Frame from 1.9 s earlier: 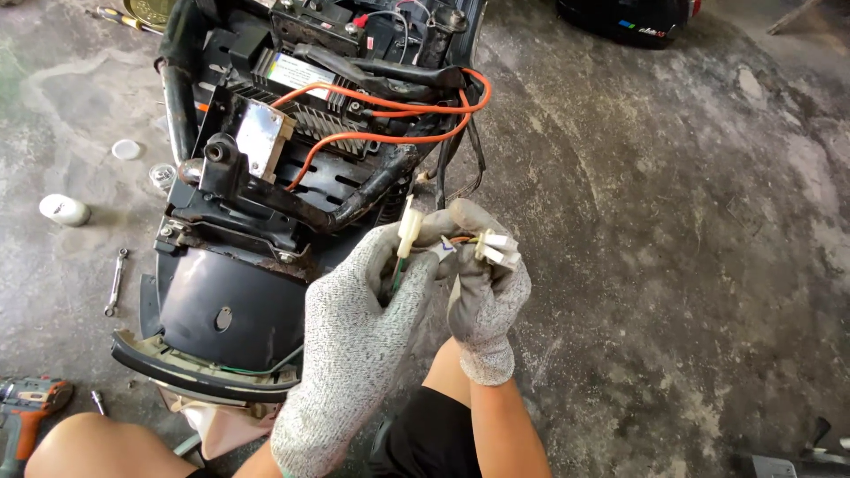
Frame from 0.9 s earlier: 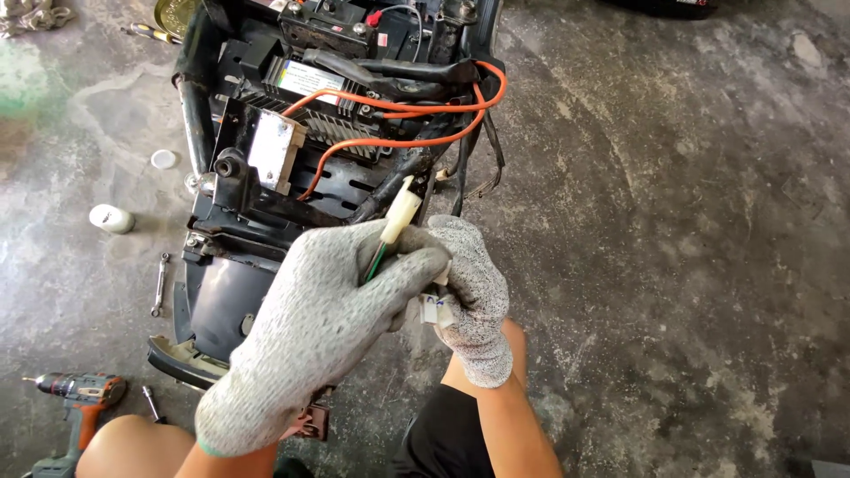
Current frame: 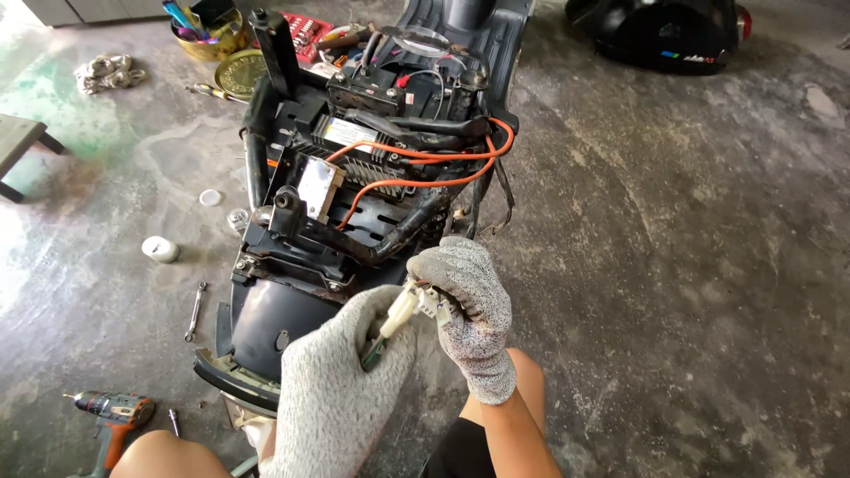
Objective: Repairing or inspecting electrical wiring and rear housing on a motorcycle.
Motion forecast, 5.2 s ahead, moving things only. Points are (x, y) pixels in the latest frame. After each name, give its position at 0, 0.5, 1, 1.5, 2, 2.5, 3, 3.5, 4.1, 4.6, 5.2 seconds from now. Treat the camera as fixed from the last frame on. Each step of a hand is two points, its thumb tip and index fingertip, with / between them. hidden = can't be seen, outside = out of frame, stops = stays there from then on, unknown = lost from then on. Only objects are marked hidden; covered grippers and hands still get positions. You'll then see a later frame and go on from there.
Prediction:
thin grey cable with green wires and cream plug: (396, 316) (401, 266) (417, 272) (367, 281) (372, 276) (373, 275) (379, 265) (373, 266) (374, 262) (446, 294) (448, 288)
black wiring harness with several white connectors: (432, 300) (461, 260) (472, 252) (443, 239) (413, 225) (402, 236) (416, 242) (419, 234) (413, 239) (493, 266) (480, 269)
left hand: (413, 326)/(398, 284) (419, 295)/(411, 273) (442, 295)/(431, 284) (381, 330)/(383, 291) (358, 299)/(368, 305) (354, 285)/(372, 327) (363, 282)/(378, 322) (365, 285)/(381, 308) (369, 280)/(371, 289) (456, 329)/(431, 278) (448, 350)/(423, 277)
right hand: (426, 291)/(419, 270) (469, 266)/(441, 250) (484, 252)/(458, 232) (458, 234)/(439, 212) (425, 223)/(411, 197) (411, 231)/(399, 214) (385, 261)/(404, 217) (409, 245)/(418, 222) (396, 248)/(408, 224) (476, 273)/(485, 243) (462, 275)/(472, 251)

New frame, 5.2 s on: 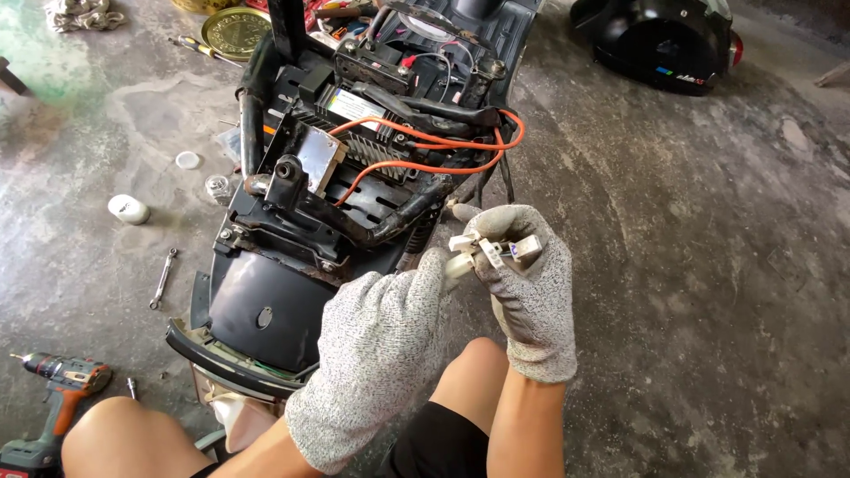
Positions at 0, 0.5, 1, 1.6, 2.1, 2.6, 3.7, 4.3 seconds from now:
thin grey cable with green wires and cream plug: (458, 266) (419, 223) (259, 105) (426, 379) (403, 372) (296, 241) (304, 253) (384, 308)
black wiring harness with several white connectors: (493, 248) (455, 211) (347, 97) (535, 315) (538, 335) (437, 259) (448, 261) (471, 222)
left hand: (452, 327)/(435, 252) (415, 236)/(419, 218) (234, 127)/(249, 90) (263, 345)/(275, 318) (290, 417)/(302, 379) (235, 300)/(237, 288) (247, 298)/(252, 273) (300, 321)/(320, 299)
right hand: (477, 253)/(485, 230) (441, 228)/(450, 192) (372, 133)/(379, 108) (515, 288)/(521, 270) (533, 334)/(490, 307) (461, 261)/(444, 242) (480, 242)/(460, 242) (517, 208)/(495, 213)

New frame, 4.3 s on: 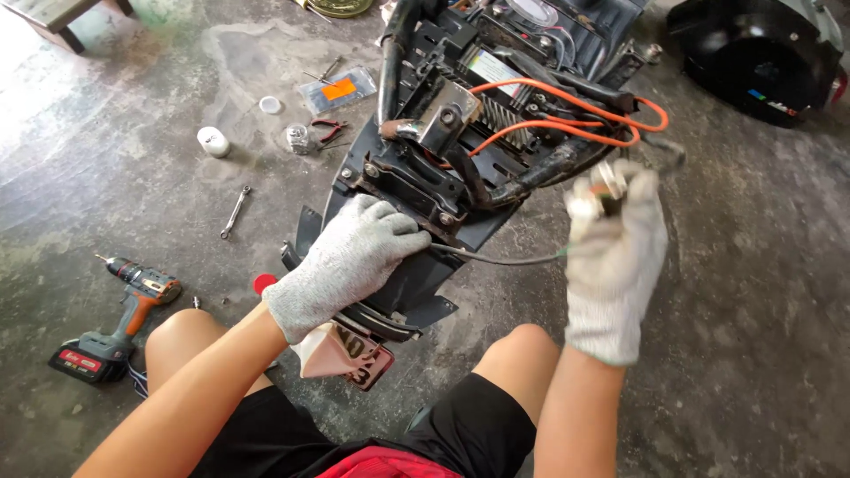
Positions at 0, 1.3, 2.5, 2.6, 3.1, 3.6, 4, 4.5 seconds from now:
thin grey cable with green wires and cream plug: (494, 260) (451, 243) (471, 285) (473, 288) (459, 291) (464, 274) (472, 272) (461, 256)
black wiring harness with several white connectors: (604, 193) (611, 216) (650, 314) (641, 312) (580, 297) (604, 299) (624, 290) (581, 271)
left hand: (403, 259)/(426, 242) (356, 245)/(357, 229) (210, 343)/(217, 334) (227, 347)/(231, 336) (252, 346)/(254, 332) stops
right hand: (664, 185)/(632, 188) (659, 209)/(629, 204) (673, 296)/(654, 295) (661, 296)/(642, 295) (606, 287)/(579, 276) (648, 324)/(598, 282) (621, 325)/(611, 283) (573, 292)/(573, 254)

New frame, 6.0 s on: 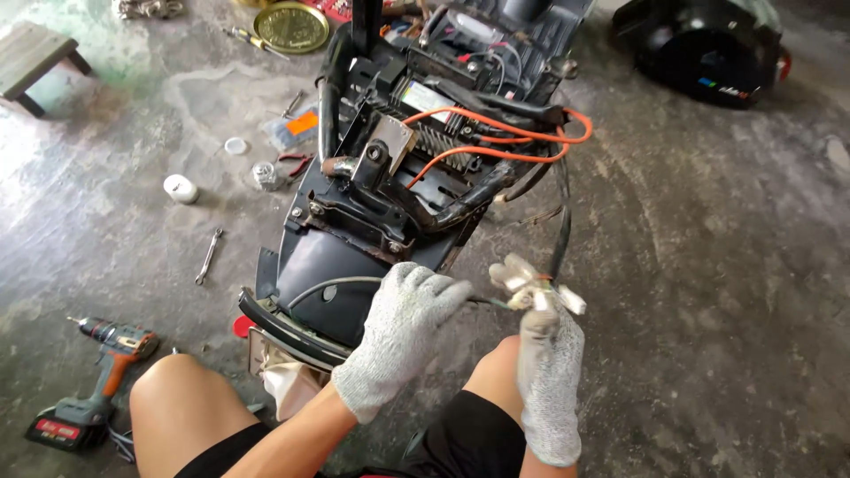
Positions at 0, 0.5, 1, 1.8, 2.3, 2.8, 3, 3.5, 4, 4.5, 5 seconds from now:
thin grey cable with green wires and cream plug: (475, 300) (459, 272) (400, 217) (426, 241) (449, 299) (468, 293) (463, 304) (461, 284) (469, 281) (470, 254) (455, 217)
black wiring harness with several white connectors: (550, 281) (521, 298) (451, 216) (432, 176) (466, 226) (484, 257) (480, 274) (489, 284) (500, 279) (504, 268) (488, 234)
left hand: (454, 321)/(463, 289) (429, 281)/(434, 252) (370, 232)/(370, 208) (401, 277)/(412, 255) (438, 325)/(433, 273) (482, 332)/(450, 288) (470, 334)/(443, 333) (449, 308)/(449, 290) (444, 300)/(455, 275) (441, 257)/(464, 237) (435, 221)/(453, 199)
right hand: (526, 300)/(516, 278) (583, 293)/(540, 257) (522, 173)/(520, 164) (441, 202)/(461, 167) (455, 226)/(448, 192) (475, 272)/(470, 231) (485, 293)/(456, 263) (466, 301)/(465, 266) (471, 295)/(479, 258) (476, 279)/(491, 245) (466, 235)/(484, 212)

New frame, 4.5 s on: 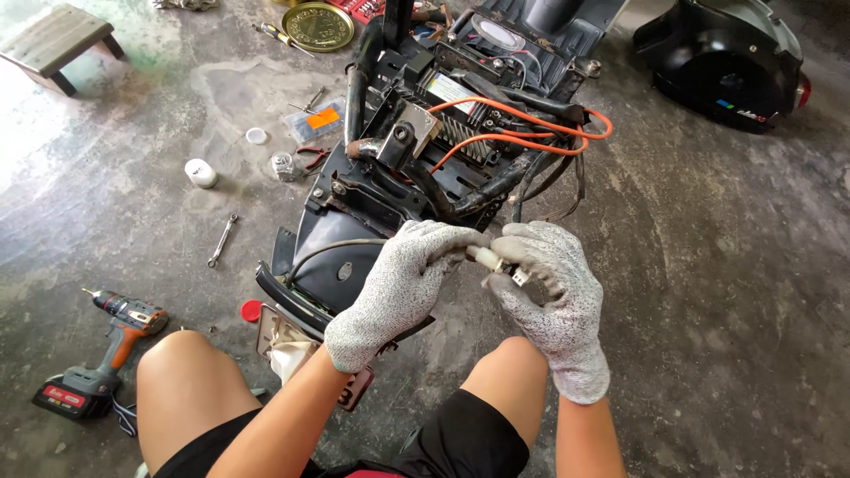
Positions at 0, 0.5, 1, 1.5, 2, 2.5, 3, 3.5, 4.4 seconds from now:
thin grey cable with green wires and cream plug: (483, 256) (474, 218) (469, 225) (446, 232) (428, 227) (358, 204) (402, 191) (290, 233) (368, 186)
black wiring harness with several white connectors: (517, 272) (505, 236) (493, 239) (484, 192) (467, 236) (527, 238) (515, 212) (459, 173) hidden
left hand: (454, 257)/(478, 239) (450, 222)/(469, 200) (462, 227)/(469, 234) (460, 237)/(453, 226) (442, 234)/(447, 230) (356, 200)/(368, 192) (386, 199)/(385, 194) (387, 178)/(374, 160) (303, 248)/(307, 221)
right hand: (488, 282)/(505, 248) (481, 237)/(501, 214) (469, 244)/(482, 220) (452, 251)/(462, 220) (437, 238)/(448, 219) (531, 224)/(527, 214) (474, 218)/(509, 178) (442, 178)/(444, 145) (462, 150)/(450, 125)

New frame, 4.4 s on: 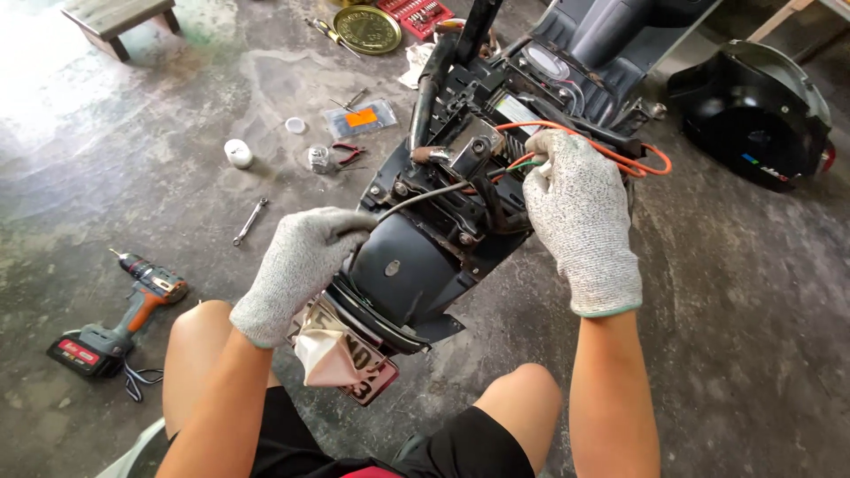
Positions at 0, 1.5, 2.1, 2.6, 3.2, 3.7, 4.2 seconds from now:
thin grey cable with green wires and cream plug: (432, 194) (443, 201) (450, 194) (467, 199) (444, 198) stops
black wiring harness with several white connectors: hidden (551, 156) (563, 178) (495, 246) (535, 162) (517, 191) (515, 193)
left hand: (367, 245)/(374, 220) (394, 254)/(401, 237) (384, 237)/(383, 226) (435, 245)/(438, 227) (400, 277)/(406, 258) (382, 276)/(386, 252) (458, 134)/(442, 121)
right hand: (538, 173)/(530, 148) (541, 153)/(534, 129) (538, 201)/(550, 130) (567, 263)/(576, 245) (532, 175)/(546, 163) (524, 212)/(517, 198) (512, 217)/(513, 205)

